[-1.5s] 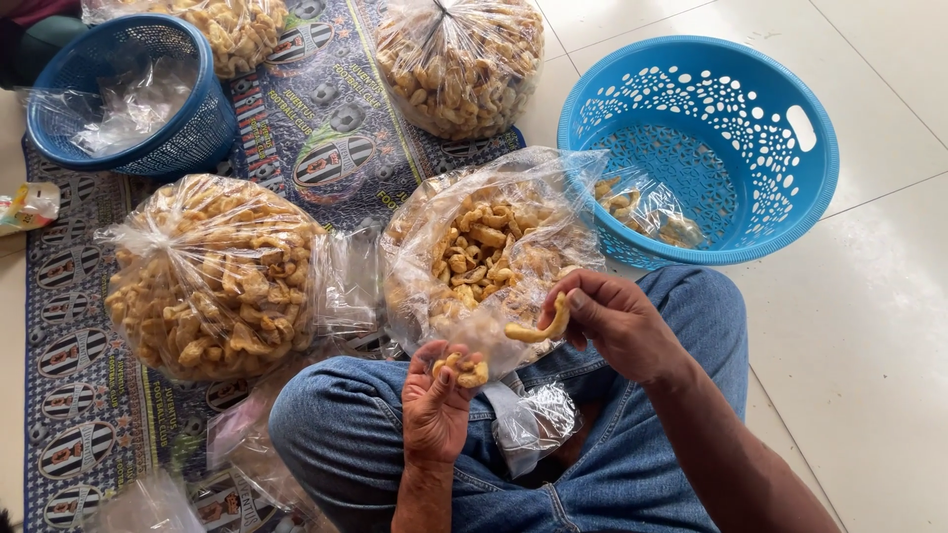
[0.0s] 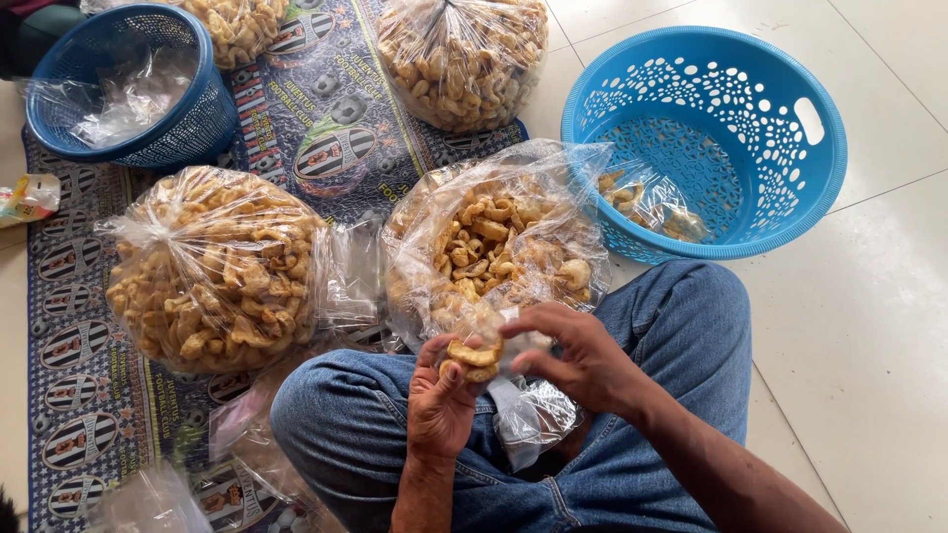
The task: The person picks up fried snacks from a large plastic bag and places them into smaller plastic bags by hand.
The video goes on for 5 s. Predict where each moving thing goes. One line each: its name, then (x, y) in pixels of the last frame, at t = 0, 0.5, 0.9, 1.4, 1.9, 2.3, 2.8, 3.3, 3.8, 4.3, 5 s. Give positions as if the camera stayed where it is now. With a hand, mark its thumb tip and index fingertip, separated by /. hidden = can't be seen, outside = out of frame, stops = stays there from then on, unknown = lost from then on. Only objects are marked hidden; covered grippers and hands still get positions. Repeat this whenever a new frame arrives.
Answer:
small clear plastic bag of snacks: (476, 346) (468, 349) (467, 353) (460, 351) (467, 352) (473, 353) (475, 355) (474, 352) (484, 353) (481, 350) (491, 363)
long curved fried snack: (472, 354) (462, 359) (463, 363) (457, 360) (461, 363) (467, 366) (474, 367) (471, 363) (480, 367) (480, 369) (492, 382)
small round fried snack: hidden hidden hidden hidden (536, 308) (516, 342) (512, 333) (507, 340) (498, 355) (486, 347) (490, 360)
left hand: (457, 368)/(451, 339) (447, 366)/(437, 344) (448, 370)/(440, 344) (442, 367)/(435, 345) (442, 369)/(437, 347) (447, 374)/(442, 345) (457, 374)/(451, 346) (456, 369)/(444, 344) (464, 370)/(453, 345) (441, 360)/(449, 342) (483, 357)/(476, 349)
right hand: (514, 360)/(500, 336) (511, 276)/(504, 263) (450, 264)/(450, 256) (455, 256)/(457, 258) (547, 327)/(533, 301) (532, 354)/(508, 326) (523, 354)/(513, 326) (520, 353)/(514, 335) (523, 353)/(533, 361) (518, 349)/(503, 338) (515, 329)/(513, 289)

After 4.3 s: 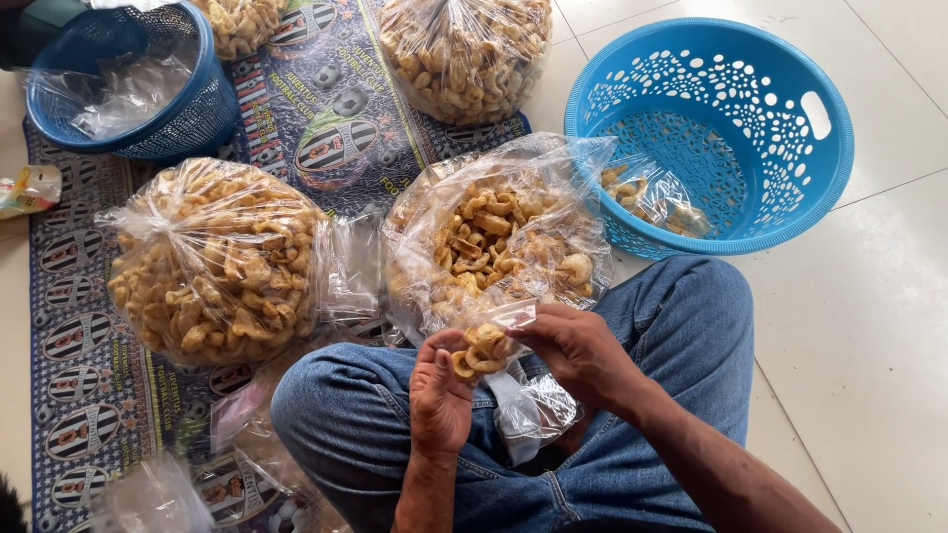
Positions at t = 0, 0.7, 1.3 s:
small clear plastic bag of snacks: (486, 343) (496, 356) (497, 366)
long curved fried snack: (484, 363) (496, 375) (498, 384)
small round fried snack: (490, 341) (494, 353) (491, 362)
left hand: (446, 353)/(453, 335) (488, 350)/(481, 342) (474, 345)/(481, 340)
right hand: (523, 343)/(507, 332) (521, 321)/(519, 282) (514, 348)/(507, 341)

